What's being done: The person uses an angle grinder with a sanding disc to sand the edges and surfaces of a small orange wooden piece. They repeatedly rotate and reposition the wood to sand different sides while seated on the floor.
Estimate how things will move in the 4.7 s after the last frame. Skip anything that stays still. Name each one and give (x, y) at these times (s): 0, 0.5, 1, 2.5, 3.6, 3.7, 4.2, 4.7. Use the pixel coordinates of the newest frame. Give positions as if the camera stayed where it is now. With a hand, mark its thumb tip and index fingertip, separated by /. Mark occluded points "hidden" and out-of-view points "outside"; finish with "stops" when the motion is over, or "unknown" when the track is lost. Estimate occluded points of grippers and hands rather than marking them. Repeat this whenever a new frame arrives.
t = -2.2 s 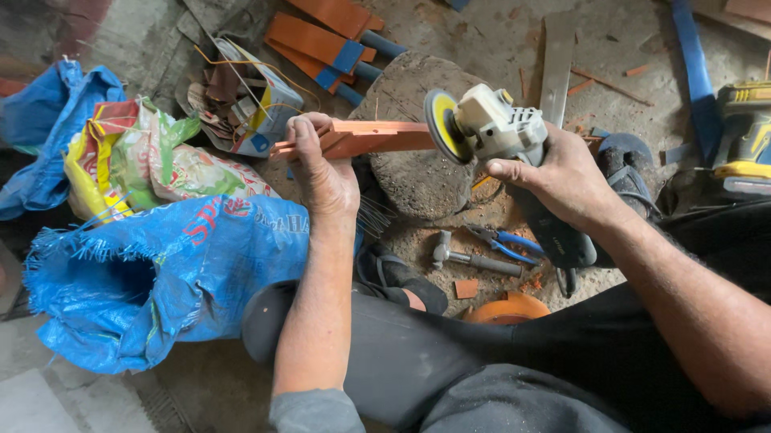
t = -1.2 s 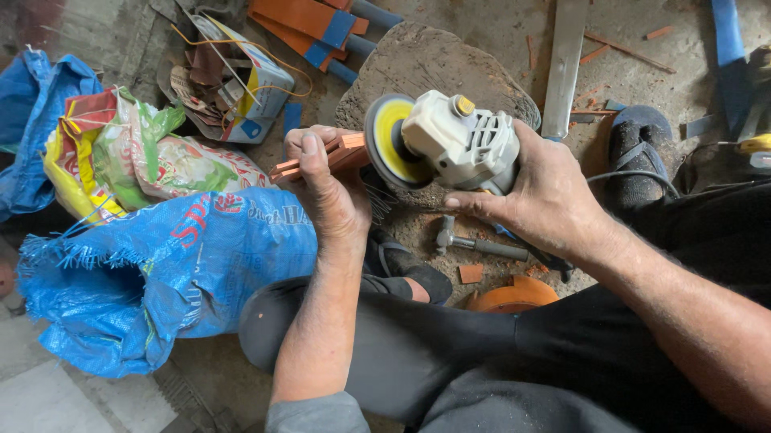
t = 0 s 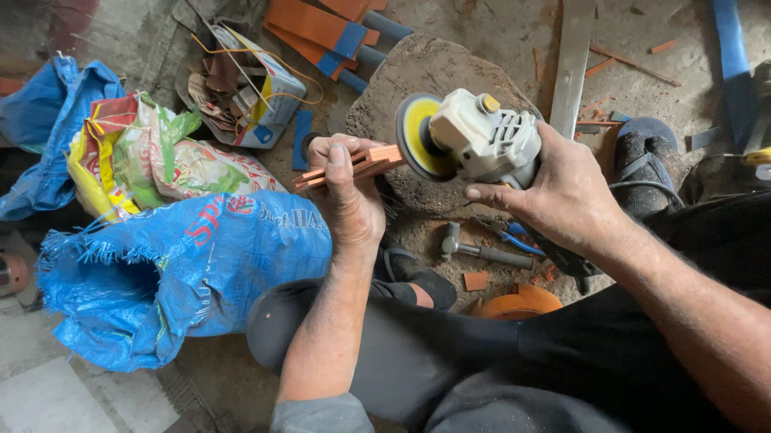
flat orange wooden piece: (359, 164) (370, 159) (369, 154) (368, 153) (378, 153) (377, 152) (389, 152) (370, 115)
angle grinder with yellow sanding disc: (506, 162) (524, 160) (518, 159) (519, 157) (536, 159) (536, 159) (564, 162) (593, 147)
left hand: (336, 154)/(345, 153) (325, 149)/(341, 152) (313, 151)/(330, 151) (308, 154)/(328, 154) (300, 155)/(324, 155) (300, 154)/(324, 154) (286, 156)/(310, 147) (385, 124)/(371, 114)
right hand: (467, 202)/(501, 134) (484, 191)/(527, 136) (489, 192)/(532, 145) (489, 187)/(530, 144) (502, 178)/(539, 141) (502, 180)/(539, 143) (523, 166)/(549, 149) (551, 141)/(568, 114)

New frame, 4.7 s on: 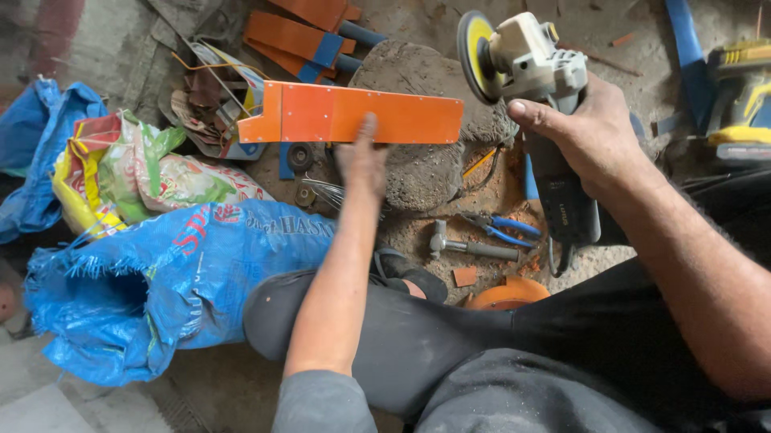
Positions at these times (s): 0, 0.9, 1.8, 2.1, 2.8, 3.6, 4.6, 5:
flat orange wooden piece: (352, 114) (284, 122) (300, 125) (321, 108) (357, 124) (349, 127) (357, 149) (322, 157)
angle grinder with yellow sanding disc: (549, 114) (504, 124) (513, 130) (515, 139) (506, 153) (485, 152) (508, 140) (518, 129)
left hand: (366, 121)/(352, 113) (365, 133)/(350, 113) (370, 139)/(354, 121) (374, 145)/(362, 122) (380, 144)/(369, 123) (378, 149)/(368, 128) (355, 137)/(354, 123) (294, 135)/(297, 127)
right hand: (511, 111)/(526, 89) (471, 159)/(505, 93) (473, 158)/(501, 105) (480, 157)/(495, 128) (472, 151)/(484, 136) (451, 160)/(461, 132) (486, 130)/(494, 124) (504, 109)/(503, 110)

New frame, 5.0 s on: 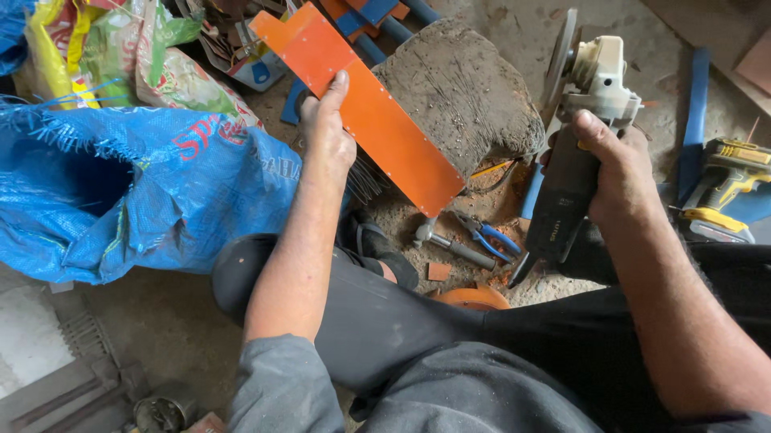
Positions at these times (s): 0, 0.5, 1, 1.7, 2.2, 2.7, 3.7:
flat orange wooden piece: (359, 108) (330, 81) (282, 69) (167, 28) (183, 47) (209, 37) (216, 44)
angle grinder with yellow sanding disc: (584, 144) (581, 144) (583, 155) (562, 150) (549, 145) (517, 136) (523, 136)
left hand: (340, 74)/(344, 67) (293, 59)/(289, 43) (298, 64)/(292, 49) (215, 30)/(189, 22) (218, 33)/(199, 32) (271, 19)/(208, 15) (264, 29)/(222, 29)
right hand: (583, 119)/(573, 121) (572, 128)/(570, 122) (570, 132)/(573, 119) (538, 146)/(543, 122) (507, 168)/(546, 117) (482, 169)/(529, 116) (487, 170)/(539, 118)

